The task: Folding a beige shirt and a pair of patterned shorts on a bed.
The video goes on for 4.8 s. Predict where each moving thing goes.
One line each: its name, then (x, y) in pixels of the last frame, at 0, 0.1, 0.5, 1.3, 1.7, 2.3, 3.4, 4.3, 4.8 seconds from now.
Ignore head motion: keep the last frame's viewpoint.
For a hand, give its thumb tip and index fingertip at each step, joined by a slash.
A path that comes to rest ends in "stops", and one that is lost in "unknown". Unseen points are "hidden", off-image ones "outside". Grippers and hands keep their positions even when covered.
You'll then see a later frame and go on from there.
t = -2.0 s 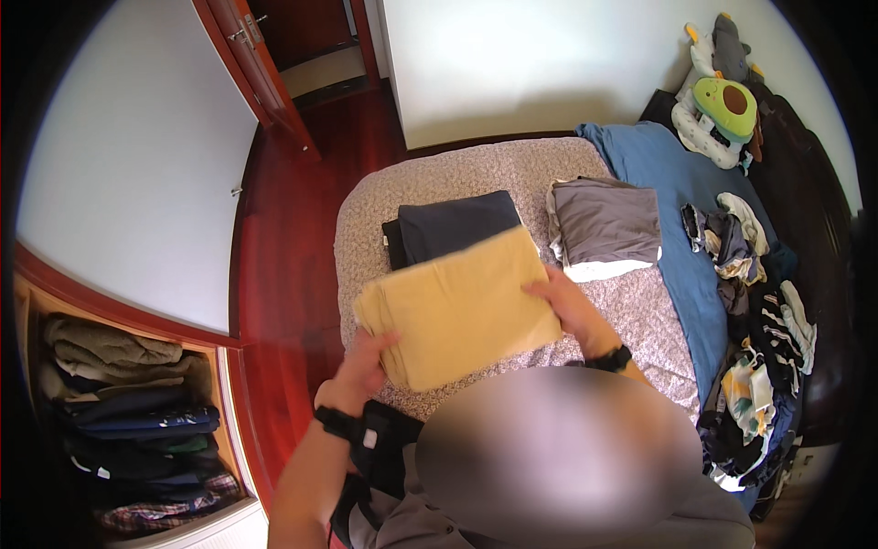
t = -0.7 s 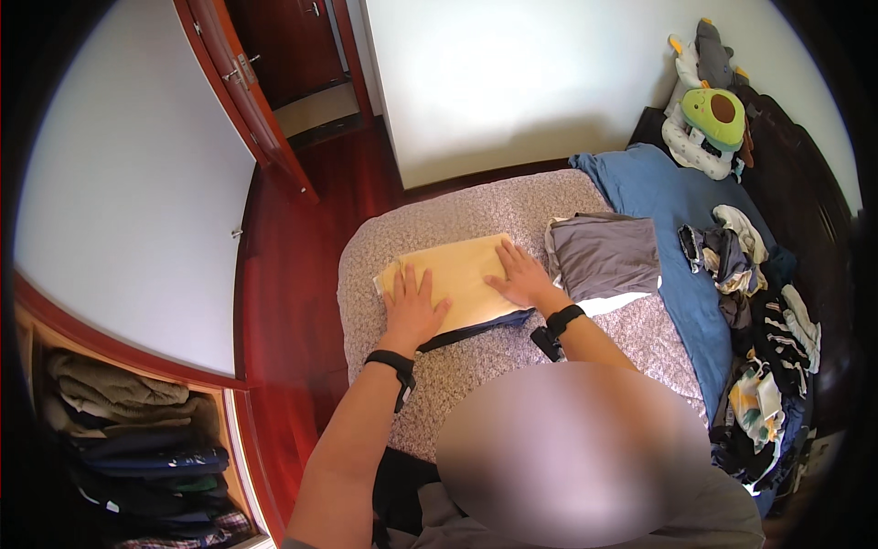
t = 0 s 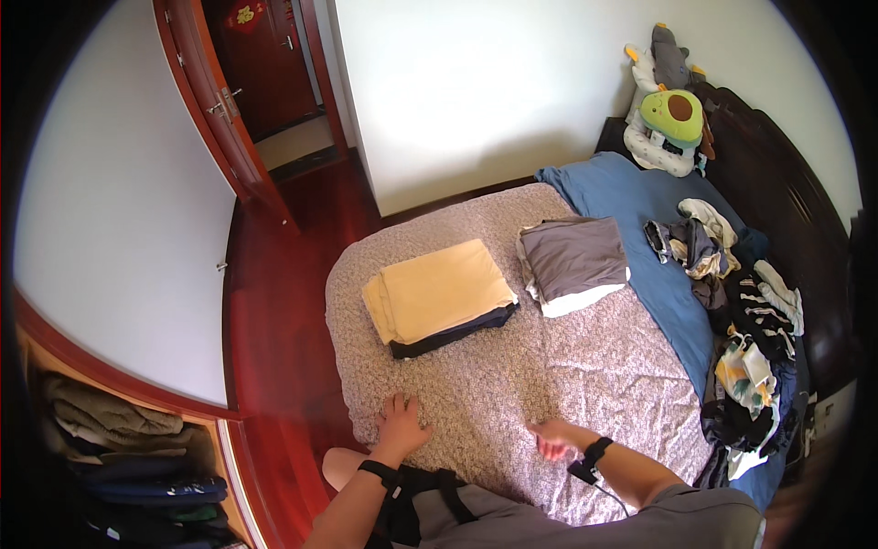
yellow and green leaf-patterned shorts: (745, 373) (745, 373) (745, 373) (745, 373) (745, 373) (745, 409) (559, 516) (595, 510) (650, 436)
left hand: (424, 411)/(405, 389) (423, 407)/(408, 388) (416, 294)/(401, 265) (534, 438)/(527, 411) (542, 525)/(534, 491) (537, 525)/(528, 497) (463, 514)/(452, 506) (502, 467)/(477, 454) (468, 458)/(417, 430)
right hand: (529, 416)/(542, 442) (532, 423)/(545, 452) (524, 418)/(539, 446) (522, 417)/(535, 439) (593, 408)/(595, 410) (687, 417)/(682, 417) (622, 479)/(624, 469) (717, 382)/(709, 378) (809, 262)/(798, 252)

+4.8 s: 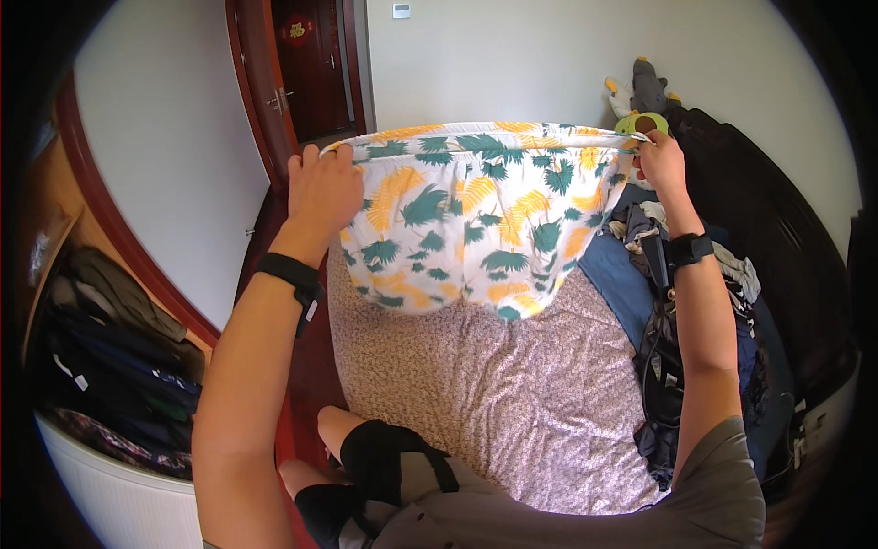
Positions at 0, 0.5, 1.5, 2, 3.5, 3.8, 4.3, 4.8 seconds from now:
yellow and green leaf-patterned shorts: (469, 217) (480, 324) (465, 341) (465, 361) (489, 351) (488, 356) (481, 359) (443, 363)
left hand: (358, 176)/(345, 164) (414, 404)/(409, 392) (390, 376)/(389, 365) (360, 402)/(358, 397) (471, 445)/(466, 441) (482, 464)/(479, 463) (478, 461)/(481, 453) (415, 382)/(402, 374)
right hand: (645, 148)/(637, 147) (610, 349)/(605, 342) (574, 371)/(575, 372) (577, 422)/(581, 417) (617, 382)/(611, 382) (603, 392)/(595, 388) (581, 351)/(582, 347) (457, 431)/(454, 420)

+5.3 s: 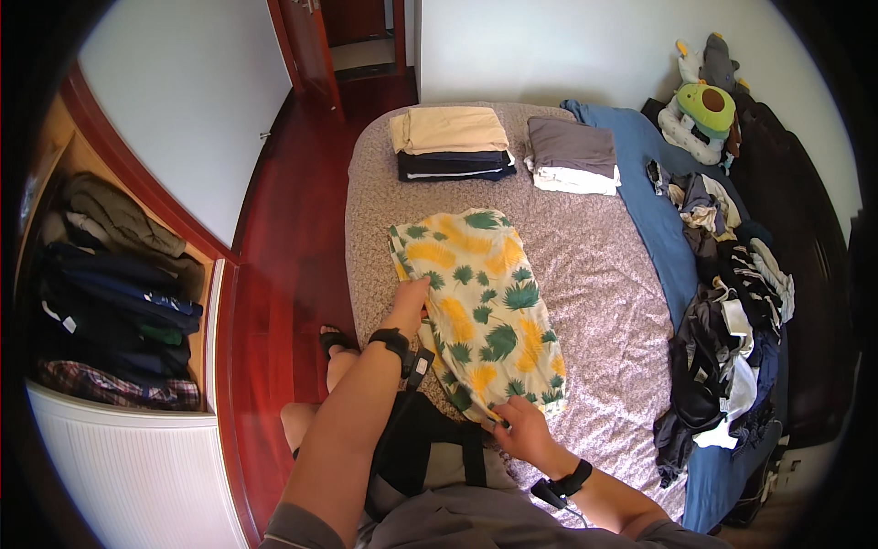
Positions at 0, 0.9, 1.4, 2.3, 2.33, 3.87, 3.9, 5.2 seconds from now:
left hand: (428, 280)/(424, 281) (466, 353)/(464, 346) (500, 420)/(512, 406) (501, 418)/(502, 404) (497, 416)/(499, 401) (446, 400)/(457, 384) (446, 401)/(458, 384) (442, 409)/(440, 403)
right hand: (500, 425)/(500, 415) (557, 423)/(552, 400) (556, 397)/(556, 384) (550, 405)/(556, 391) (549, 405)/(555, 390) (517, 405)/(526, 392) (516, 405)/(526, 393) (531, 403)/(535, 395)

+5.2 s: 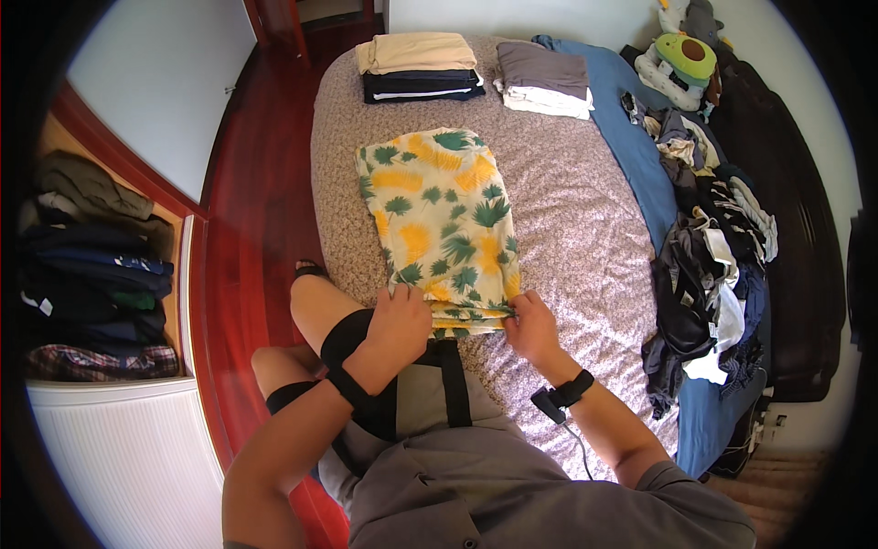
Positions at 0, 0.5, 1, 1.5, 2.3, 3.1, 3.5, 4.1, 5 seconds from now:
yellow and green leaf-patterned shorts: (442, 229) (458, 205) (455, 211) (437, 212) (435, 210) (437, 229) (440, 232) (440, 229) (446, 239)
left hand: (416, 325)/(414, 318) (416, 280)/(418, 268) (401, 291)/(413, 278) (393, 301)/(406, 294) (385, 287)/(378, 284) (408, 310)/(400, 303) (427, 301)/(450, 276) (439, 290)/(457, 278) (403, 354)/(416, 338)
right hand: (511, 317)/(515, 309) (573, 245)/(569, 232) (567, 247)/(574, 232) (542, 262)/(532, 260) (525, 270)/(526, 260) (524, 309)/(523, 300) (516, 327)/(525, 318) (518, 332)/(529, 325) (535, 329)/(537, 319)

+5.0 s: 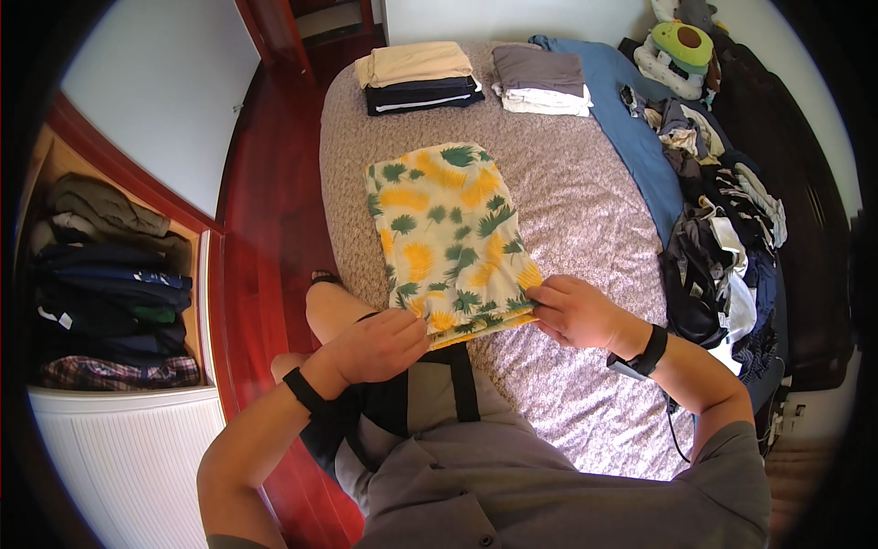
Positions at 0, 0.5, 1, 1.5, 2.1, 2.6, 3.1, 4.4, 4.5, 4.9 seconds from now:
yellow and green leaf-patterned shorts: (449, 243) (446, 250) (447, 256) (445, 251) (447, 248) (475, 98) (502, 98) (464, 208) (464, 222) (470, 261)
left hand: (412, 354)/(424, 338) (410, 355)/(424, 339) (428, 383)/(424, 368) (425, 364)/(424, 350) (417, 353)/(422, 346) (368, 40)/(386, 17) outside (418, 311)/(421, 306) (424, 329)/(426, 326) (444, 378)/(449, 372)
right hand: (540, 326)/(541, 316) (540, 341)/(524, 332) (533, 356)/(532, 347) (533, 338)/(526, 328) (541, 340)/(527, 332) (629, 60)/(616, 43) (665, 0)/outside (534, 308)/(520, 294) (531, 329)/(518, 315) (544, 370)/(537, 368)

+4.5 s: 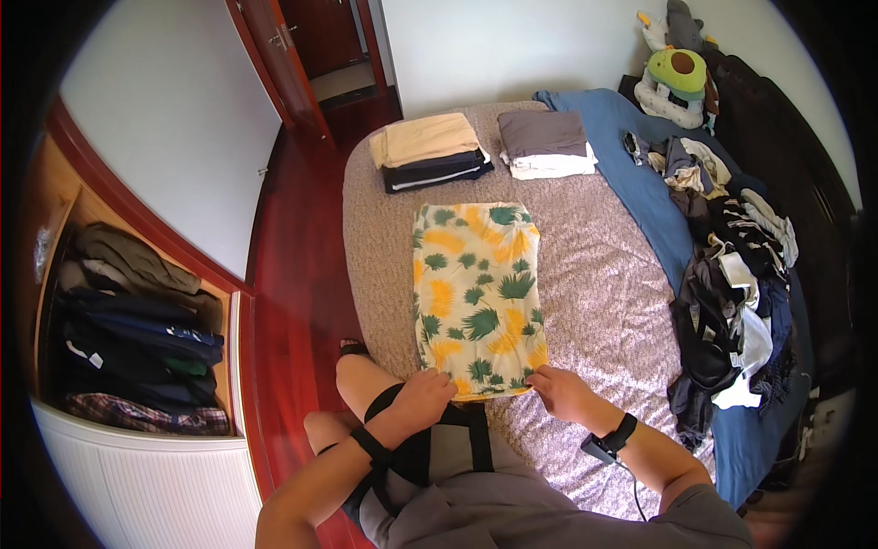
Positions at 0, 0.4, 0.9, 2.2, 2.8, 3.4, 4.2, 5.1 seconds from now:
yellow and green leaf-patterned shorts: (477, 298) (484, 333) (488, 317) (488, 308) (489, 305) (482, 298) stops
left hand: (444, 397)/(446, 393) (463, 440)/(467, 434) (458, 335)/(464, 329) (450, 264)/(447, 258) (451, 258)/(446, 253) (470, 311)/(460, 280) (461, 313)/(451, 278) (425, 316)/(410, 317)
right hand: (544, 392)/(532, 380) (556, 429)/(551, 427) (548, 313)/(542, 310) (516, 258)/(514, 252) (515, 250)/(516, 246) (492, 289)/(500, 264) (481, 292)/(494, 260) (479, 333)/(494, 302)

